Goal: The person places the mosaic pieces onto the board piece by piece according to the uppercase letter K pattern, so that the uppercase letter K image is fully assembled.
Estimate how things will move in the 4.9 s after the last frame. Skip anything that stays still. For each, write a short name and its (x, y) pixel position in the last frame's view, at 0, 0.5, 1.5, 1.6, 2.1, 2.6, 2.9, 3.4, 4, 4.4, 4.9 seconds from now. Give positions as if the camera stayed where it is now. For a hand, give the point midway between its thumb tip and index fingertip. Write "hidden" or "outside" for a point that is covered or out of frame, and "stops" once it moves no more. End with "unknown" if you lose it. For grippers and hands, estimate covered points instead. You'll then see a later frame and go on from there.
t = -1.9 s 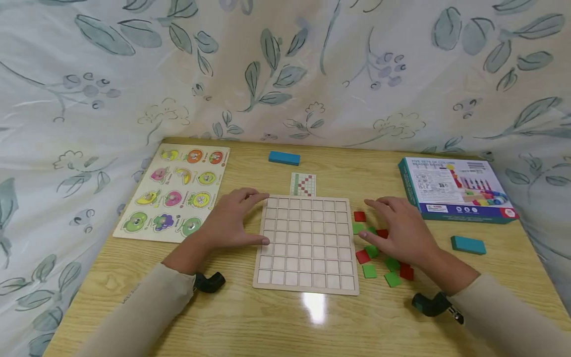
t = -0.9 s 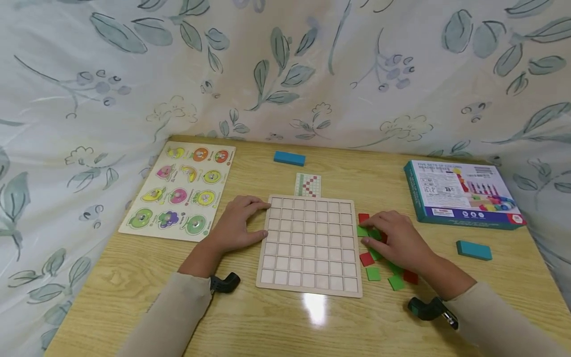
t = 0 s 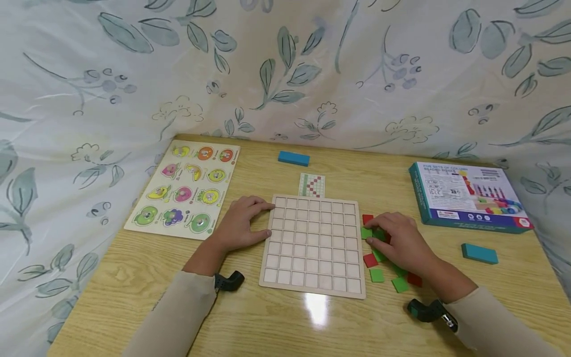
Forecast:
green square mosaic tile: (367, 233) (366, 235) (361, 230) (358, 229) (344, 222) (329, 217) (319, 210) (303, 203) (294, 200) stops
right hand: (369, 235) (370, 233) (366, 225) (363, 223) (349, 217) (332, 210) (323, 204) (306, 197) (297, 194) (294, 197) (292, 201)

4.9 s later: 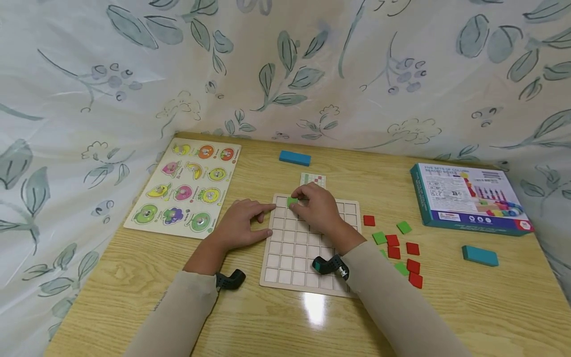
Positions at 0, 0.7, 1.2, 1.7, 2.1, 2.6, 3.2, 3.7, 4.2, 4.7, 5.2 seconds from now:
right hand: (294, 201) (293, 203) (296, 199) (304, 194) (322, 196) (346, 202) (378, 211) (404, 222) (411, 226) stops

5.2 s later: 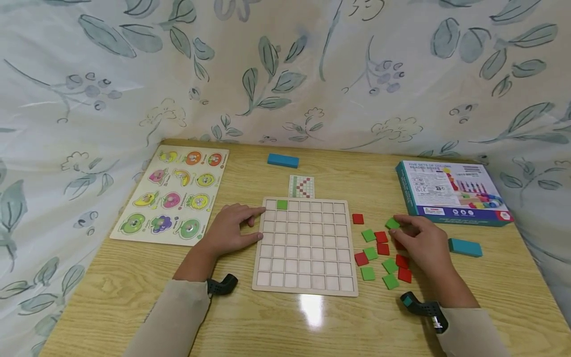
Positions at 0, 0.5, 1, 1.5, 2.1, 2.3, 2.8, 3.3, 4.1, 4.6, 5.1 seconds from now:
green square mosaic tile: (393, 224) (394, 224) (387, 221) (370, 217) (343, 216) (335, 216) (312, 217) (291, 216) (282, 214) stops
right hand: (397, 224) (397, 224) (389, 221) (372, 217) (344, 217) (334, 217) (311, 218) (290, 218) (282, 214) stops

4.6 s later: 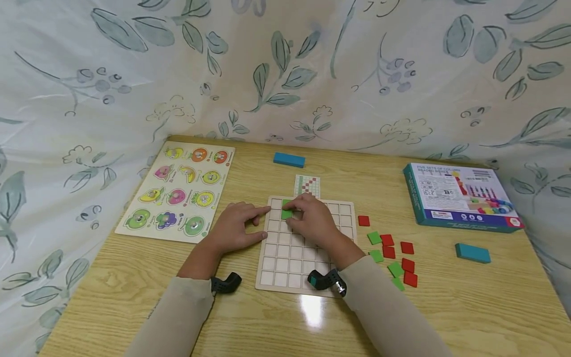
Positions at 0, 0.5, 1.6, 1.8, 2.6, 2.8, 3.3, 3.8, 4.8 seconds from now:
right hand: (287, 215) (287, 215) (289, 212) (292, 213) (320, 222) (327, 222) (346, 223) (365, 230) (374, 238)

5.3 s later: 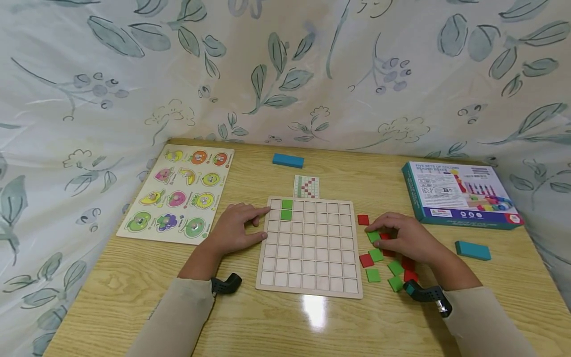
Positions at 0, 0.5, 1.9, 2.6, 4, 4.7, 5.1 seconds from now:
green square mosaic tile: (374, 237) (373, 235) (339, 223) (313, 223) (286, 225) stops
right hand: (373, 238) (373, 237) (336, 225) (310, 226) (282, 226) stops

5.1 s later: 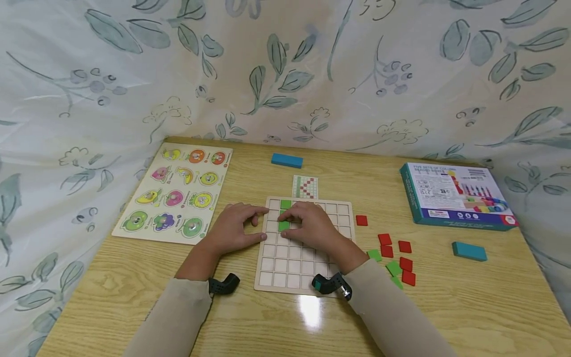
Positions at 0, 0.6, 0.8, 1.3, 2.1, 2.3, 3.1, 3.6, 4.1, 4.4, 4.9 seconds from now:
right hand: (281, 229) (283, 228) (283, 228) (292, 228) (328, 235) (337, 238) (370, 254) (374, 259) (374, 260) (374, 259) (373, 255)

